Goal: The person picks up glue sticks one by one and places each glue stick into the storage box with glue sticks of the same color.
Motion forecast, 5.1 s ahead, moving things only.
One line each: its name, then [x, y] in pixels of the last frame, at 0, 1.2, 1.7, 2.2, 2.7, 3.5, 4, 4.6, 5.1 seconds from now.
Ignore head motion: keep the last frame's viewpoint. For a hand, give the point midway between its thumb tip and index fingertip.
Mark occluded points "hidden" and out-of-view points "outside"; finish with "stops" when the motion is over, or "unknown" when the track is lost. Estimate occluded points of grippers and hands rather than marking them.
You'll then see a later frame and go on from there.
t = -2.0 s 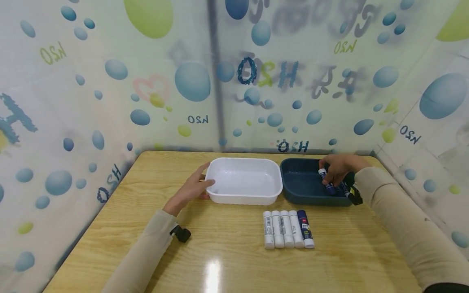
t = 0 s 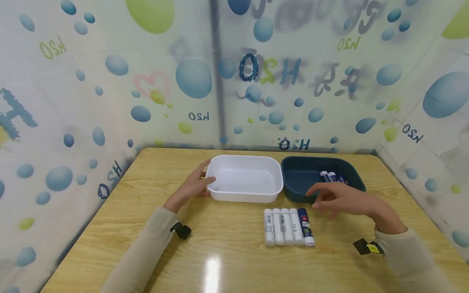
dark blue glue stick with red label: [306, 227] [306, 227] [308, 228] [310, 228] [310, 227] [320, 211] [326, 185] [326, 172] [324, 169]
right hand: [306, 201] [298, 219] [298, 222] [300, 222] [298, 220] [308, 204] [315, 179] [313, 164] [312, 163]

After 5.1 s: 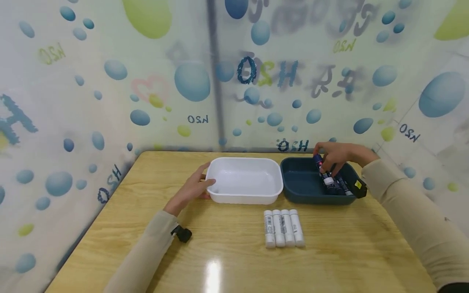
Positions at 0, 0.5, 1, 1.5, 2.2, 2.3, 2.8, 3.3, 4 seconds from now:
dark blue glue stick with red label: [323, 169] [323, 175] [322, 179] [320, 181] stops
right hand: [311, 164] [312, 170] [310, 173] [310, 176] [311, 176] [311, 175] [308, 171] [304, 166] [305, 184]

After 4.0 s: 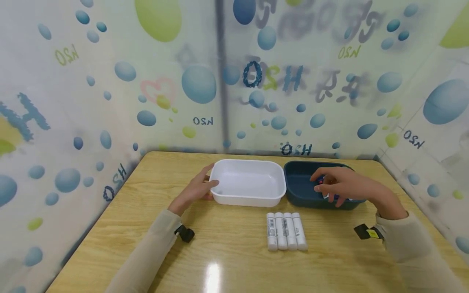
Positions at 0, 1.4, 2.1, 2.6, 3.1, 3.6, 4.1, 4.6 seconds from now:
right hand: [309, 187] [298, 215] [294, 223] [294, 224] stops

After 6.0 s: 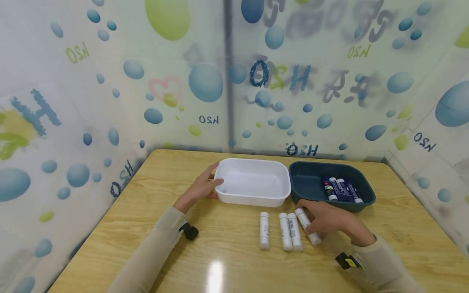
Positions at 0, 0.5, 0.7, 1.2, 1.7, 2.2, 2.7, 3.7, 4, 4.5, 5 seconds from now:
white glue stick: [308, 226] [307, 224] [308, 222] [308, 220] [308, 210] [307, 201] [305, 192] [289, 169] [284, 167] [278, 169] [277, 182]
right hand: [297, 223] [296, 219] [296, 218] [297, 215] [297, 206] [295, 196] [293, 186] [278, 164] [275, 164] [270, 169] [269, 179]

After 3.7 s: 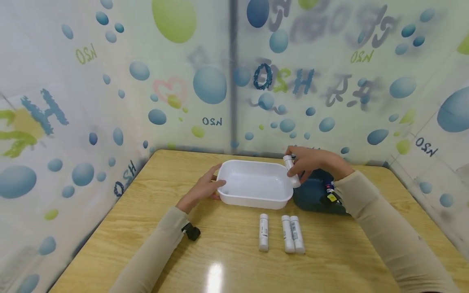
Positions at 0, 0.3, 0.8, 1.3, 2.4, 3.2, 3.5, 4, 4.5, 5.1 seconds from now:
white glue stick: [292, 171] [287, 169] [281, 171] [280, 184] [278, 188] stops
right hand: [281, 166] [277, 166] [273, 171] [271, 181] [273, 181] [273, 179] [279, 184] [292, 201] [291, 212] [288, 218]

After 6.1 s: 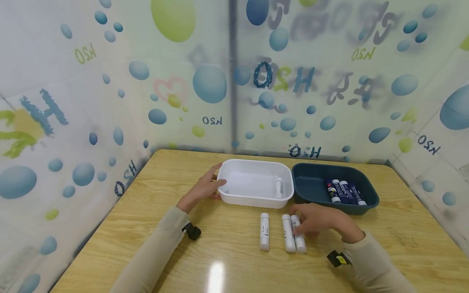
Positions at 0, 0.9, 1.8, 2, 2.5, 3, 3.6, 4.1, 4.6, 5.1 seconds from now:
white glue stick: [298, 234] [302, 231] [301, 217] [299, 208] [293, 184] [286, 167] [279, 151] [275, 150] [274, 160] [271, 178]
right hand: [287, 227] [293, 227] [290, 212] [290, 203] [284, 179] [278, 163] [271, 147] [267, 147] [267, 154] [264, 168]

